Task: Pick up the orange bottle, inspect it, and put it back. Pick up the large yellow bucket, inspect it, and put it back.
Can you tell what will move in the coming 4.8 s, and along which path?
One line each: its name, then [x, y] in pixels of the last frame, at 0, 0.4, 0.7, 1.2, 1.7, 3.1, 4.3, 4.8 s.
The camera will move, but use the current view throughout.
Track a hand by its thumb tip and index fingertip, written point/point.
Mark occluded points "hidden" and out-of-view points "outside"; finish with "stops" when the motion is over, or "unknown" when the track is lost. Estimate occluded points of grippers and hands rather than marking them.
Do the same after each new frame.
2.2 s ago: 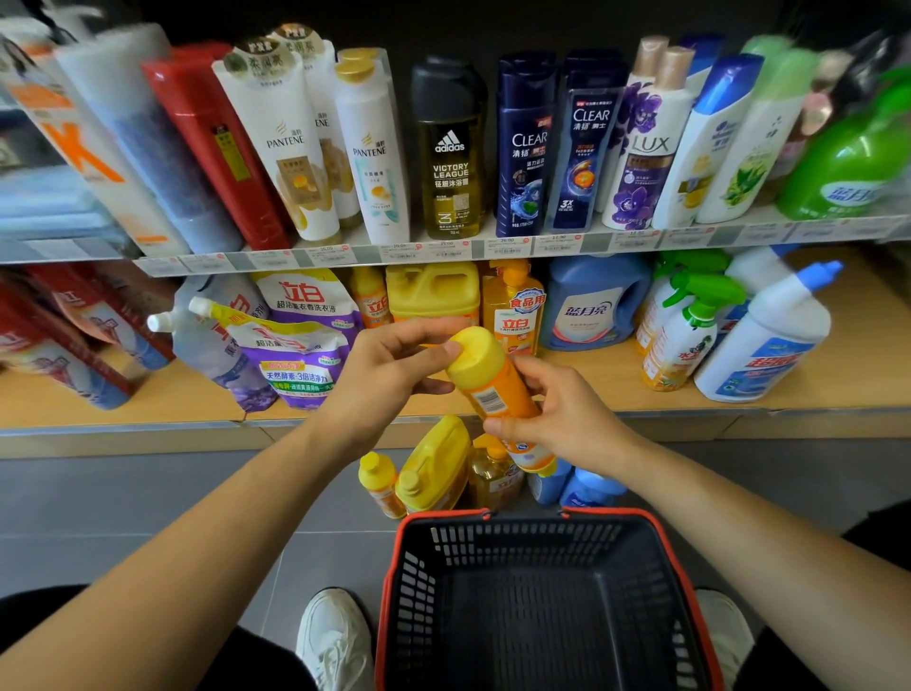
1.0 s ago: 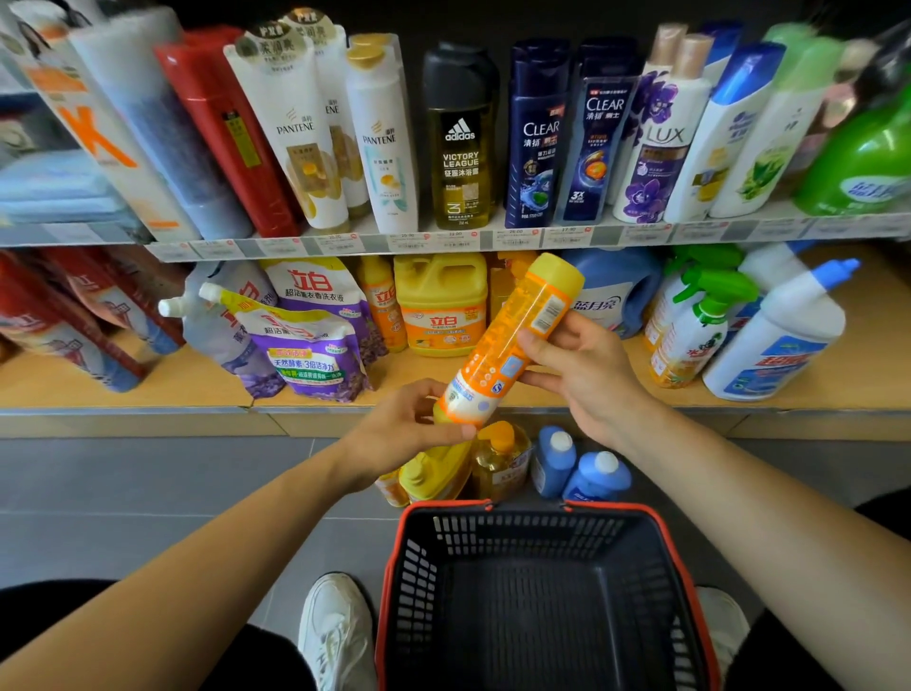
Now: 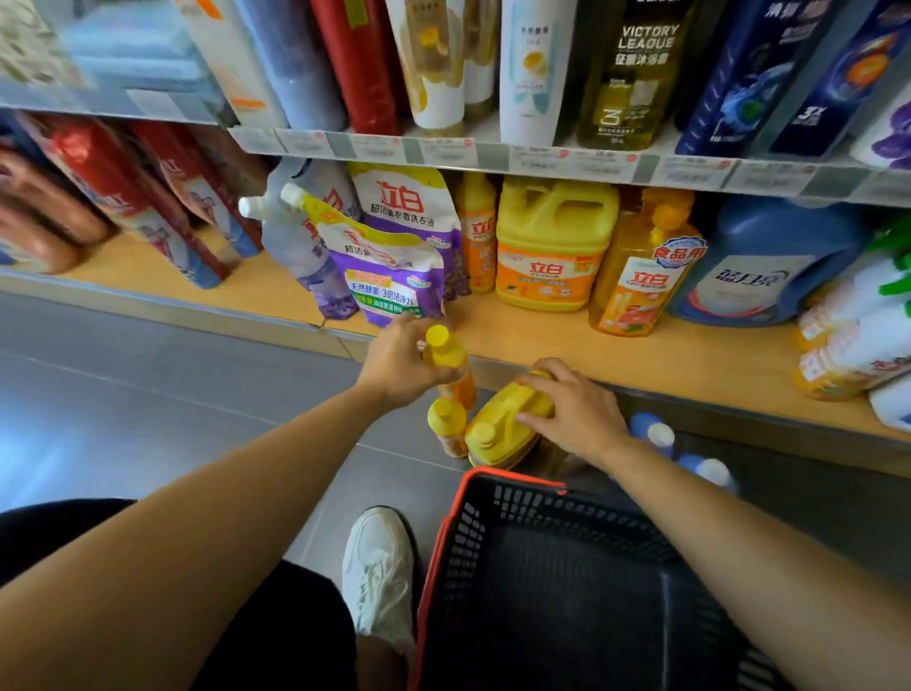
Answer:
slim orange dish soap bottle: [453, 370] [473, 388] stops
slim orange dish soap bottle: [478, 235] [478, 235] [478, 235] [478, 235] [477, 227] [594, 362] [776, 519] [741, 525]
left hand: [464, 371]/[449, 343] [478, 395]/[474, 366] [472, 340]/[474, 322] [490, 254]/[462, 191] [492, 231]/[459, 174] [571, 296]/[553, 242] [661, 371]/[652, 313] [657, 355]/[661, 314]
right hand: [515, 415]/[515, 381] [512, 408]/[514, 376] [516, 388]/[522, 353] [526, 275]/[549, 207] [532, 283]/[551, 209] [530, 354]/[542, 301] [653, 460]/[675, 404] [641, 469]/[652, 413]

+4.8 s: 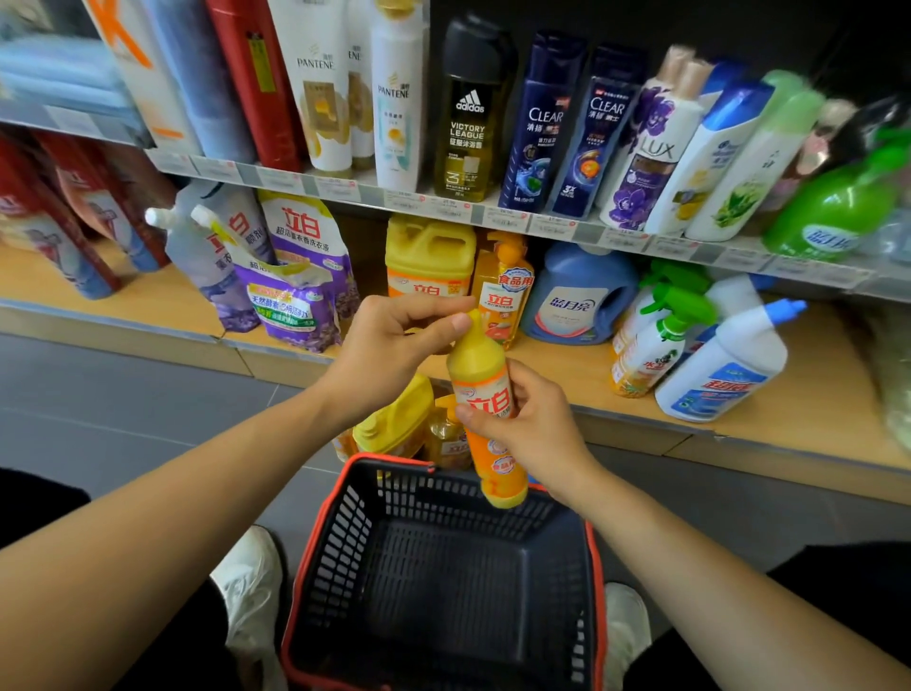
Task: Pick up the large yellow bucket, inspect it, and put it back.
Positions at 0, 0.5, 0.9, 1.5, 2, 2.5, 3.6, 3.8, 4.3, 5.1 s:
slim orange dish soap bottle: [488, 409] [464, 429] [467, 424] [500, 360] [468, 360] [484, 371] [487, 384] [482, 383] [494, 380] [406, 349]
left hand: [456, 319]/[464, 297] [431, 302]/[452, 300] [441, 318]/[452, 293] [474, 439]/[477, 403] [450, 364]/[440, 321] [458, 332]/[459, 314] [443, 316]/[446, 305] [445, 321]/[447, 322] [440, 335]/[445, 296] [370, 378]/[356, 337]
right hand: [458, 406]/[469, 372] [445, 411]/[444, 381] [451, 404]/[448, 375] [507, 344]/[514, 324] [504, 363]/[515, 343] [465, 406]/[481, 319] [466, 397]/[474, 330] [464, 403]/[468, 331] [472, 380]/[479, 325] [453, 358]/[449, 374]

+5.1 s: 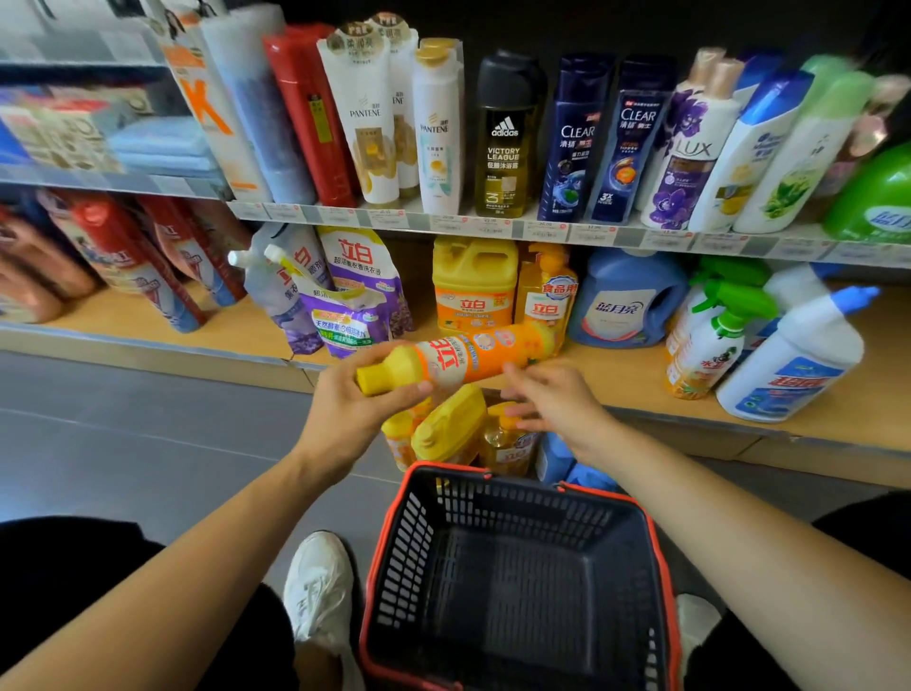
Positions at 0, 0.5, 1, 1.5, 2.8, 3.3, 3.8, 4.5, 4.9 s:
slim orange dish soap bottle: [458, 359] [353, 445] [381, 467] stops
large yellow detergent jug: [474, 286] [474, 286] [474, 286] [474, 286] [466, 283] [459, 293] [462, 318] [492, 358] [516, 420]
left hand: [429, 386]/[414, 350] [364, 432]/[345, 419] [390, 471]/[375, 446] [410, 416]/[393, 382] [421, 389]/[415, 368] [420, 389]/[414, 367] [425, 396]/[411, 354] [455, 307]/[455, 278] [475, 377]/[495, 345]
right hand: [504, 366]/[500, 382] [468, 479]/[466, 471] [477, 478]/[470, 475] [469, 463]/[465, 460] [483, 290]/[516, 249] [478, 288]/[498, 266] [467, 288]/[478, 283] [507, 325]/[512, 304] [523, 381]/[536, 369]

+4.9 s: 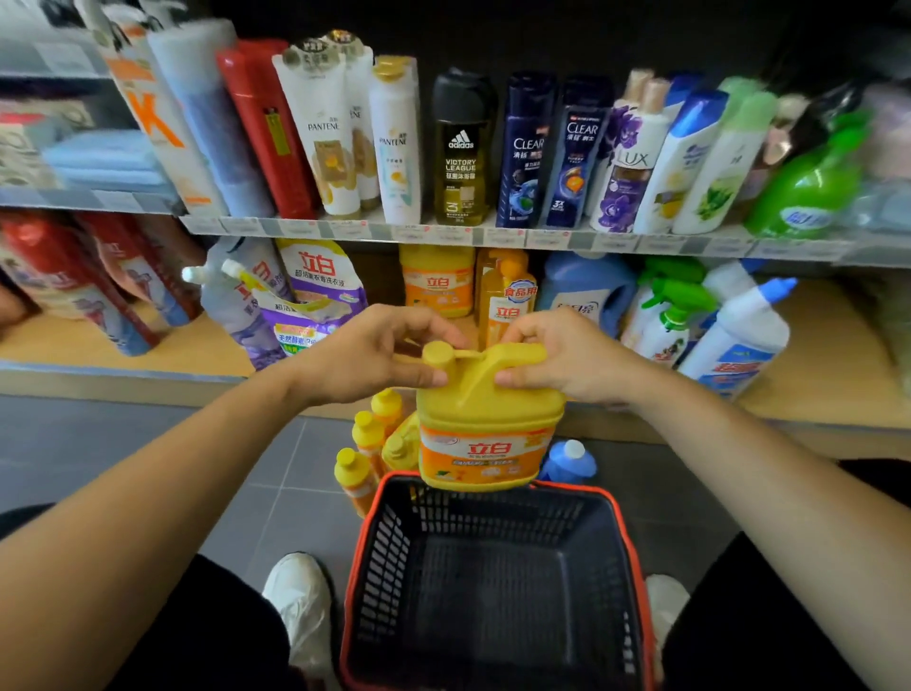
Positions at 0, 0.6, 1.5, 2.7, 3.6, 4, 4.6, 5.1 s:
large yellow detergent jug: [487, 417] [511, 427] [519, 403] [500, 394] [500, 360] [496, 306] [467, 349] [480, 374]
left hand: [446, 378]/[463, 347] [484, 388]/[484, 384] [464, 376]/[485, 342] [457, 343]/[480, 318] [458, 368]/[460, 315] [442, 348]/[435, 317] [466, 363]/[446, 282] [485, 393]/[485, 298]
right hand: [492, 380]/[503, 368] [495, 401]/[513, 383] [522, 363]/[527, 350] [518, 343]/[518, 332] [540, 308]/[545, 302] [583, 257]/[580, 260] [494, 379]/[497, 275] [493, 410]/[481, 321]

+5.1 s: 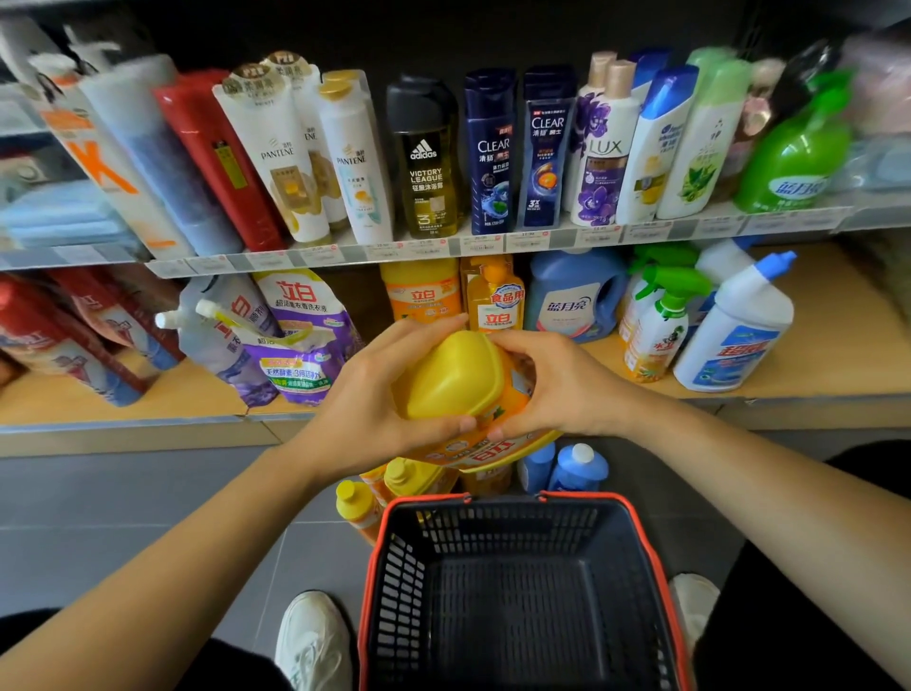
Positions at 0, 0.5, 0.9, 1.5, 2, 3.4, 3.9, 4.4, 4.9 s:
large yellow detergent jug: [467, 399] [464, 402] [465, 377] [459, 380] [456, 379] [414, 364] [275, 477] [279, 528] [267, 576]
left hand: [472, 422]/[462, 317] [449, 388]/[449, 363] [426, 378]/[415, 334] [399, 329]/[390, 320] [376, 330]/[389, 315] [357, 369]/[348, 349] [279, 423]/[254, 432] [270, 472]/[244, 491] [275, 527]/[261, 548]
right hand: [486, 434]/[464, 339] [476, 431]/[456, 345] [479, 399]/[477, 326] [476, 401]/[475, 328] [471, 406]/[473, 322] [469, 382]/[470, 358] [443, 535]/[425, 490] [441, 529]/[423, 488] [438, 534]/[414, 509]

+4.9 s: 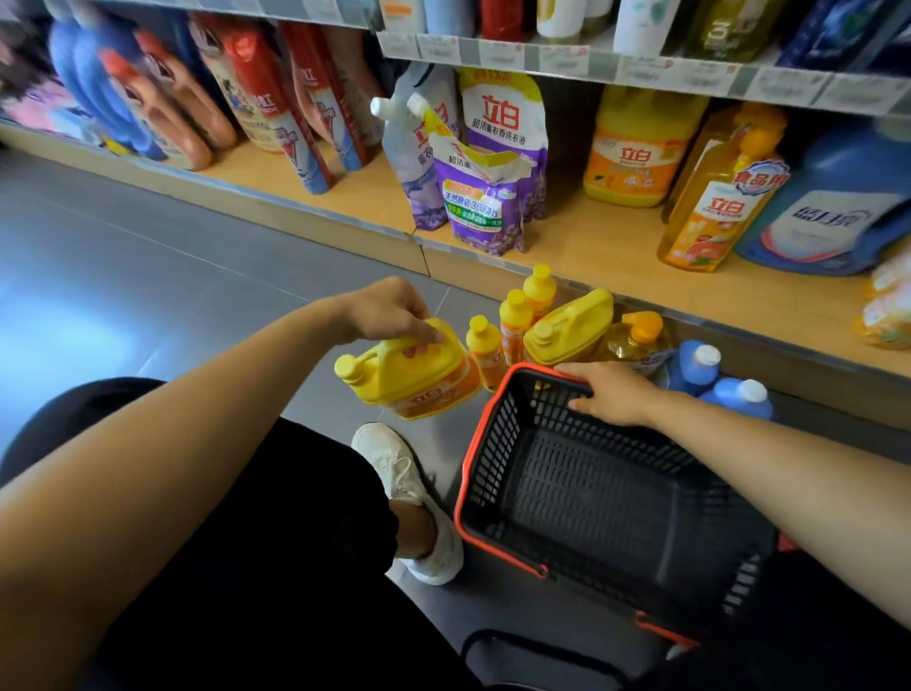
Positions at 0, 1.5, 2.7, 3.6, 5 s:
large yellow detergent jug: [413, 372] [457, 385] stops
large yellow detergent jug: [639, 147] [637, 150] [640, 179] [649, 212] [742, 364]
black shopping basket with red rim: [619, 502] [599, 475] stops
left hand: [442, 333]/[426, 345] [616, 165]/[586, 149] [647, 203]/[612, 157] [643, 235]/[662, 156] [735, 309]/[717, 311]
right hand: [567, 402]/[550, 372] [710, 184]/[761, 155] [718, 189]/[761, 164] [703, 200]/[720, 168] [716, 346]/[749, 319]

